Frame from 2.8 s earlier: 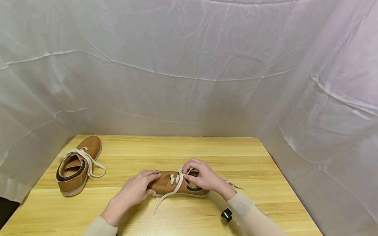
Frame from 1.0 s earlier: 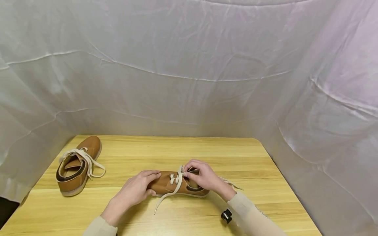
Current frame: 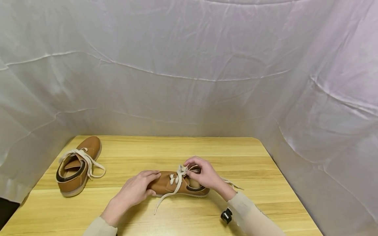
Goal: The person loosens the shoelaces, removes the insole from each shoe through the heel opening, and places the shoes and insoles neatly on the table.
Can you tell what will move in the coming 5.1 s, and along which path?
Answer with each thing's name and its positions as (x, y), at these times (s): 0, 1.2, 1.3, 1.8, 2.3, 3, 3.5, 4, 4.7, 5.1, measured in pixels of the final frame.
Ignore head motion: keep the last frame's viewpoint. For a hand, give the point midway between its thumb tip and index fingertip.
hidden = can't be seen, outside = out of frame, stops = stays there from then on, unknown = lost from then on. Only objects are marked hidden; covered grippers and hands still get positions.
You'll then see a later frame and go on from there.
right hand: (186, 170) (189, 167) (189, 166) (185, 169) (185, 173) (191, 163) (189, 164) (187, 170) (191, 165) (194, 161)

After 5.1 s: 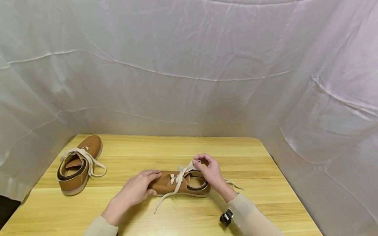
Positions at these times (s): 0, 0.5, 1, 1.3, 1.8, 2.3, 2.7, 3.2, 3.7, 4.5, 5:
right hand: (194, 161) (191, 164) (191, 169) (192, 167) (199, 158) (196, 160) (190, 165) (191, 168) (195, 167) (200, 163) (191, 165)

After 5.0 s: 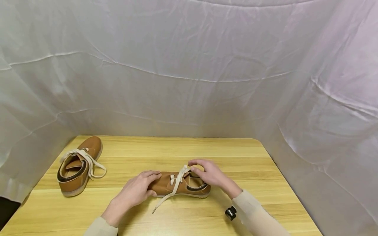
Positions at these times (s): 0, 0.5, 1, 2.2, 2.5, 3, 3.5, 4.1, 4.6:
right hand: (191, 166) (192, 169) (193, 168) (206, 161) (212, 158) (212, 163) (204, 164) (197, 167) (196, 169)

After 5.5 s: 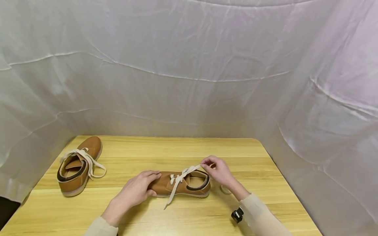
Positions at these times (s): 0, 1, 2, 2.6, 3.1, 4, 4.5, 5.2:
right hand: (202, 165) (210, 169) (194, 173) (194, 171) (200, 169) (206, 170) (196, 170) (188, 175)

